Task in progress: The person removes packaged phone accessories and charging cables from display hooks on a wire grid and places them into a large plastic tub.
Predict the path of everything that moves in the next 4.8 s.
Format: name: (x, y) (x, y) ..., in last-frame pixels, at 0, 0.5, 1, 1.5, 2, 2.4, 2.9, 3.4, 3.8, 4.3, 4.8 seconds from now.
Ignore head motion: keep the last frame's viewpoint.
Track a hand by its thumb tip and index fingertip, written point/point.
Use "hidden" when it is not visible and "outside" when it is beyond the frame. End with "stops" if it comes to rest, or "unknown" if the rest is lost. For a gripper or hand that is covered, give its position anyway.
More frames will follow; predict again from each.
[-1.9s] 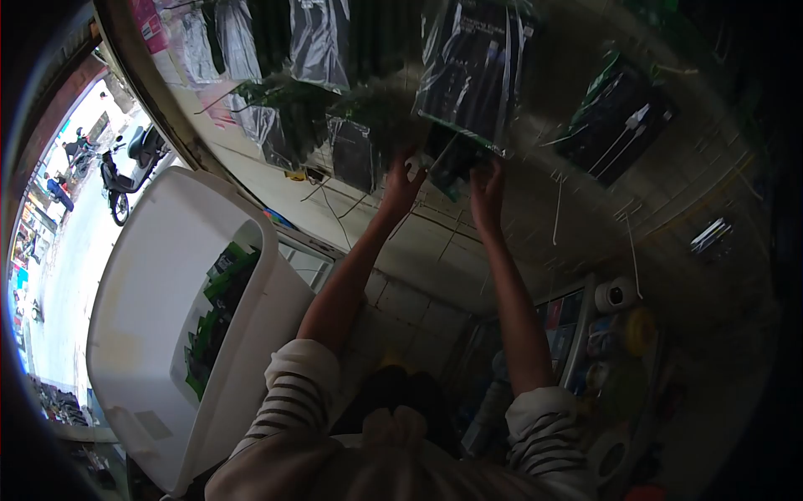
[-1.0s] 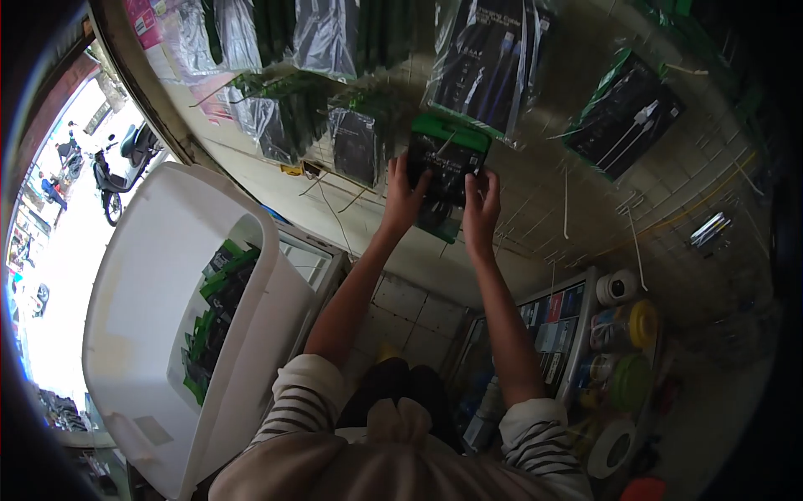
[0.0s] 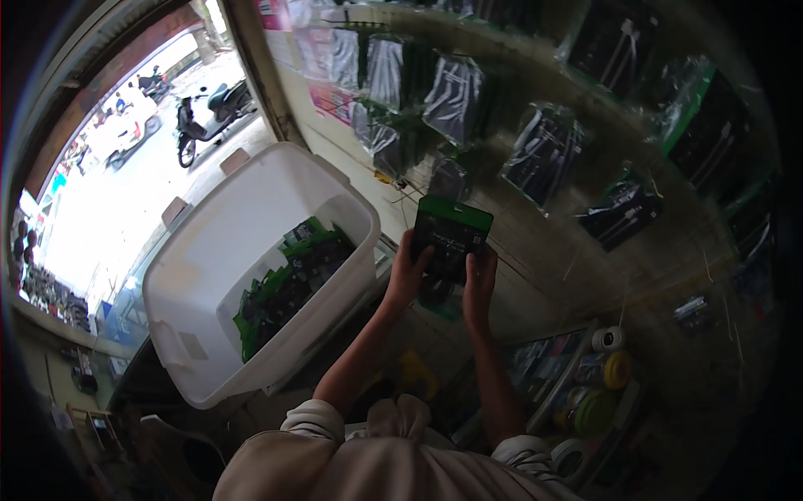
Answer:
green and black cable package: (447, 247) (296, 246) (281, 315) (304, 302) (304, 302) (304, 302) (304, 302) (304, 302) (304, 302) hidden hidden
plastic-wrapped black accessory packs: (449, 179) (449, 179) (449, 179) (449, 179) (449, 179) (449, 179) (437, 188) (424, 201) (332, 220) (278, 287) (295, 304)
left hand: (432, 248)/(424, 231) (259, 266)/(250, 254) (254, 310)/(232, 327) (246, 290)/(239, 291) (366, 216)/(370, 206) (429, 182)/(419, 160) (431, 179)/(422, 160) (410, 185)/(403, 172) (304, 209)/(294, 196) (259, 288)/(249, 291) (278, 294)/(260, 296)
right hand: (470, 255)/(479, 242) (285, 256)/(291, 240) (266, 309)/(266, 300) (261, 291)/(259, 285) (422, 234)/(420, 229) (456, 190)/(475, 180) (449, 184)/(464, 179) (436, 188)/(450, 182) (329, 211)/(361, 178) (266, 272)/(269, 257) (284, 282)/(287, 265)

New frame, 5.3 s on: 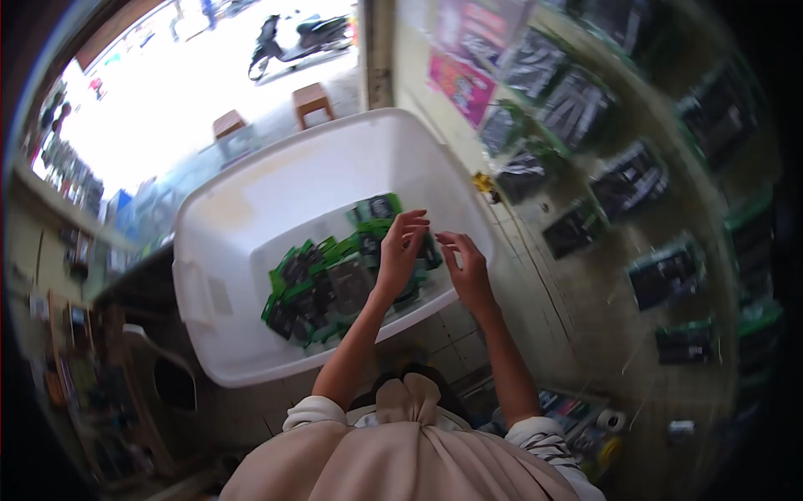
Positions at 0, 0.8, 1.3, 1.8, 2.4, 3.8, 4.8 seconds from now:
plastic-wrapped black accessory packs: (571, 230) (571, 230) (569, 243) (552, 257) (396, 236) (376, 270) (376, 270)
plastic-wrapped black accessory packs: hidden hidden hidden (574, 230) (574, 230) (574, 230) (560, 245)
left hand: (422, 227)/(423, 213) (566, 224)/(571, 199) (565, 229)/(565, 213) (552, 233)/(547, 217) (380, 240)/(357, 212) (510, 222)/(512, 213) (565, 229)/(566, 211)
right hand: (446, 248)/(443, 236) (579, 241)/(603, 244) (583, 248)/(594, 248) (573, 259)/(585, 255) (410, 233)/(424, 210) (543, 257)/(539, 247) (583, 239)/(596, 242)

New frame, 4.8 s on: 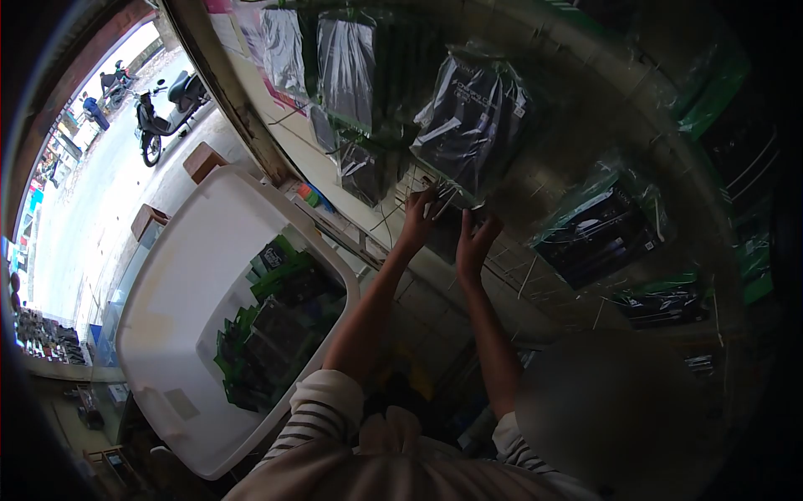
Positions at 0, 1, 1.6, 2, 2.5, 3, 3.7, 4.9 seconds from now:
plastic-wrapped black accessory packs: (448, 225) (402, 299) (213, 315) (238, 340) (279, 343) (279, 336) stops
plastic-wrapped black accessory packs: hidden (456, 198) (456, 198) (456, 198) (456, 198) (456, 198) (456, 198) (416, 267)
left hand: (440, 208)/(433, 185) (364, 309)/(344, 265) (162, 345)/(151, 337) (204, 351)/(197, 355) (257, 355)/(240, 348) (266, 333)/(258, 313) (432, 189)/(422, 167) (397, 248)/(384, 225)
right hand: (465, 212)/(489, 206) (396, 323)/(445, 306) (184, 343)/(198, 306) (214, 345)/(213, 315) (264, 337)/(254, 317) (289, 333)/(281, 320) (471, 205)/(504, 192) (435, 258)/(448, 245)

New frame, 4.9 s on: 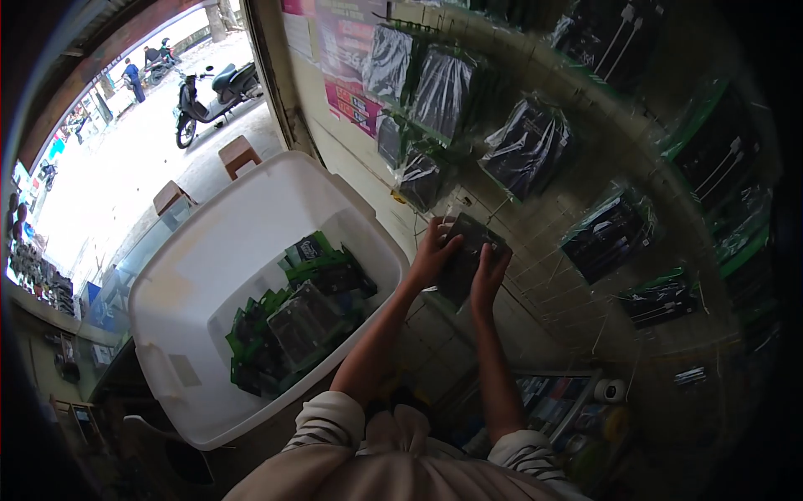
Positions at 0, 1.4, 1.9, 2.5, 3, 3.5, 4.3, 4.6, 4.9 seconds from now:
plastic-wrapped black accessory packs: (465, 258) (307, 322) (301, 324) (301, 324) (301, 324) (301, 324) hidden hidden hidden
plastic-wrapped black accessory packs: (419, 179) (419, 179) (419, 179) (419, 179) (419, 190) (394, 193) (300, 321) (308, 325) (298, 324)
left hand: (458, 235)/(448, 217) (290, 328)/(273, 325) (309, 247)/(290, 229) (409, 173)/(397, 154) (405, 179)/(393, 160) (377, 191)/(365, 176) (275, 324)/(260, 312) (278, 314)/(260, 305) (306, 236)/(292, 216)
right hand: (489, 245)/(496, 240) (295, 311)/(302, 295) (329, 253)/(328, 242) (433, 182)/(454, 171) (429, 182)/(445, 171) (407, 185)/(421, 173) (298, 306)/(292, 282) (300, 304)/(293, 284) (330, 236)/(324, 227)

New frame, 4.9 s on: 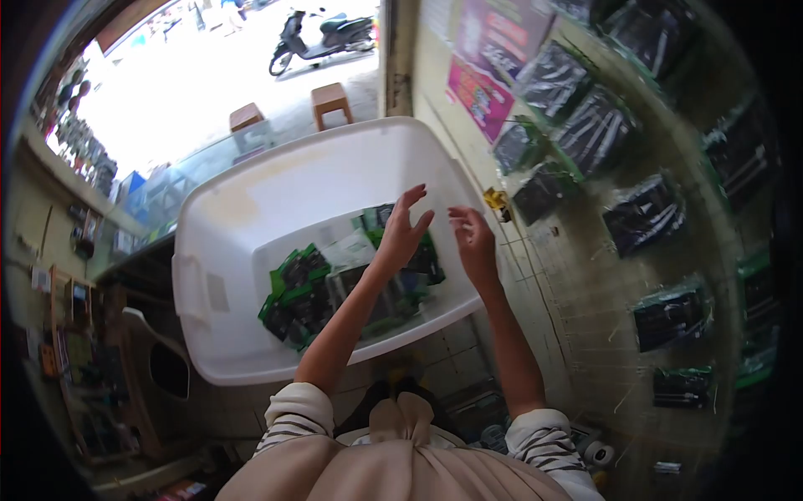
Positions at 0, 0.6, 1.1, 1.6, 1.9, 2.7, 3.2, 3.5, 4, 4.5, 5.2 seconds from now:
plastic-wrapped black accessory packs: (541, 194) (541, 194) (533, 207) (518, 196) (442, 217) (393, 293) hidden hidden hidden hidden hidden
plastic-wrapped black accessory packs: hidden hidden hidden (547, 192) (547, 192) (547, 192) (547, 192) (545, 196) (535, 205) (527, 206) (372, 282)
left hand: (431, 214)/(421, 188) (527, 176)/(524, 164) (527, 182)/(522, 178) (499, 176)/(496, 168) (427, 204)/(420, 187) (419, 252)/(397, 226) (521, 184)/(520, 163) (530, 195)/(537, 175) (535, 182)/(527, 179) (523, 186)/(516, 183) (359, 279)/(339, 259)
right hand: (454, 223)/(450, 212) (552, 209)/(572, 203) (547, 199)/(560, 198) (526, 203)/(548, 190) (464, 208)/(470, 194) (437, 255)/(434, 243) (555, 214)/(575, 209) (554, 206)/(571, 201) (547, 196)/(565, 195) (533, 204)/(552, 202) (384, 277)/(391, 248)

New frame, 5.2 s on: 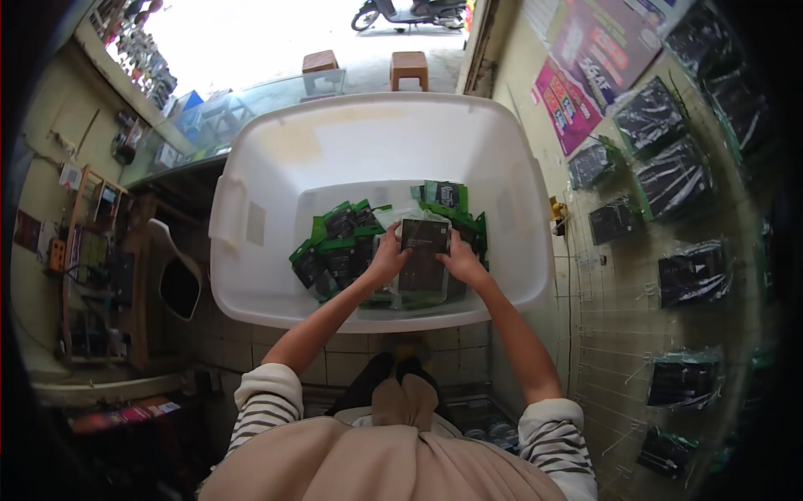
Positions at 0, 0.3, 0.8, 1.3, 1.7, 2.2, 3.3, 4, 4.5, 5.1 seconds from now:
plastic-wrapped black accessory packs: (612, 220) (612, 220) (612, 220) (612, 220) (605, 218) (599, 217) (423, 255) (460, 277) hidden hidden
left hand: (411, 248)/(395, 222) (409, 256)/(383, 228) (582, 203)/(577, 176) (597, 212)/(609, 195) (598, 208)/(603, 191) (599, 203)/(591, 194) (419, 242)/(400, 214) (539, 221)/(529, 157) (603, 188)/(602, 182) (605, 200)/(604, 197)
right hand: (437, 254)/(452, 227) (435, 260)/(442, 238) (607, 241)/(611, 232) (616, 233)/(635, 234) (616, 231)/(628, 233) (612, 228)/(627, 234) (442, 227)/(452, 232) (558, 218)/(573, 202) (620, 240)/(637, 248) (616, 230)/(629, 234)

